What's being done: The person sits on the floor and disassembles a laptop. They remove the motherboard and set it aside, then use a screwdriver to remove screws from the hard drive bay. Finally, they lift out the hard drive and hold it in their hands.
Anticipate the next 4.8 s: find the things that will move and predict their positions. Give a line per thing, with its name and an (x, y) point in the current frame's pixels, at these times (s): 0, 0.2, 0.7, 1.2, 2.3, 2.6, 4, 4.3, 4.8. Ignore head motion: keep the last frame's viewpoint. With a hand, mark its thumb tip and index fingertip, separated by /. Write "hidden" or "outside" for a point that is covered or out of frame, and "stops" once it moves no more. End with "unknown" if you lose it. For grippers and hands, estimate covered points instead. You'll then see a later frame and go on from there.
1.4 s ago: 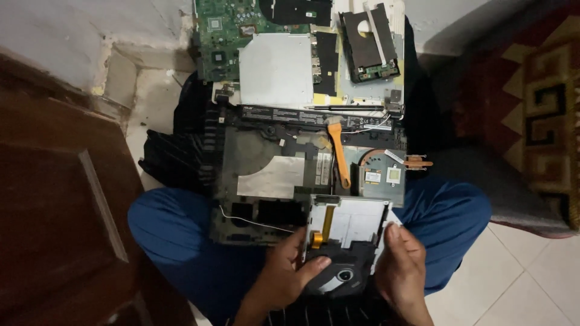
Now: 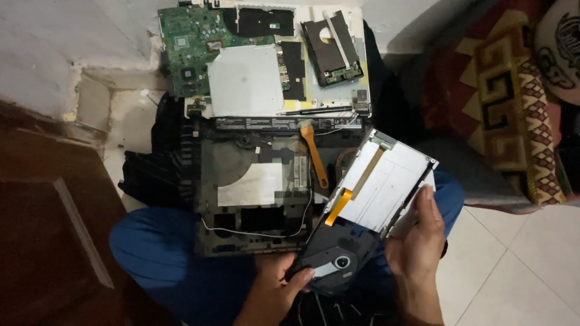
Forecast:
laptop optical disc drive with black tray: (367, 213) (357, 215) (347, 218) (322, 230) (335, 222) (333, 220) (329, 218) (324, 220) (329, 219)
left hand: (311, 270)/(317, 263) (305, 263)/(306, 250) (300, 257)/(306, 252) (292, 247)/(288, 240) (307, 259)/(306, 241) (303, 255)/(302, 246) (298, 251)/(306, 247) (298, 256)/(302, 238) (300, 253)/(304, 247)
right hand: (425, 189)/(411, 173) (410, 193)/(393, 177) (397, 202)/(381, 197) (366, 224)/(358, 235) (378, 226)/(370, 242) (375, 228)/(374, 256) (371, 218)/(363, 237) (363, 221)/(353, 230) (367, 221)/(356, 223)

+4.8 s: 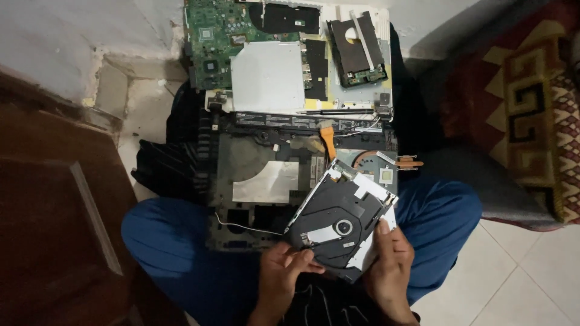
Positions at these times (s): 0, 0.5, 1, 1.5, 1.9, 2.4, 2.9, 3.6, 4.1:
laptop optical disc drive with black tray: (343, 219) (335, 218) (330, 219) (332, 221) (341, 222) (345, 223) (329, 236) (326, 251) (342, 245)
left hand: (311, 252)/(315, 246) (306, 249)/(308, 251) (307, 248)/(312, 245) (307, 246)/(314, 256) (321, 252)/(329, 261) (327, 255)/(335, 250) (289, 243)/(304, 245) (293, 245)/(303, 249) (312, 258)/(316, 250)
right hand: (382, 223)/(371, 225) (375, 223)/(364, 238) (369, 228)/(353, 225) (372, 230)/(356, 226) (384, 224)/(377, 237) (387, 223)/(371, 219) (369, 231)/(360, 244) (366, 239)/(354, 248) (389, 227)/(373, 218)

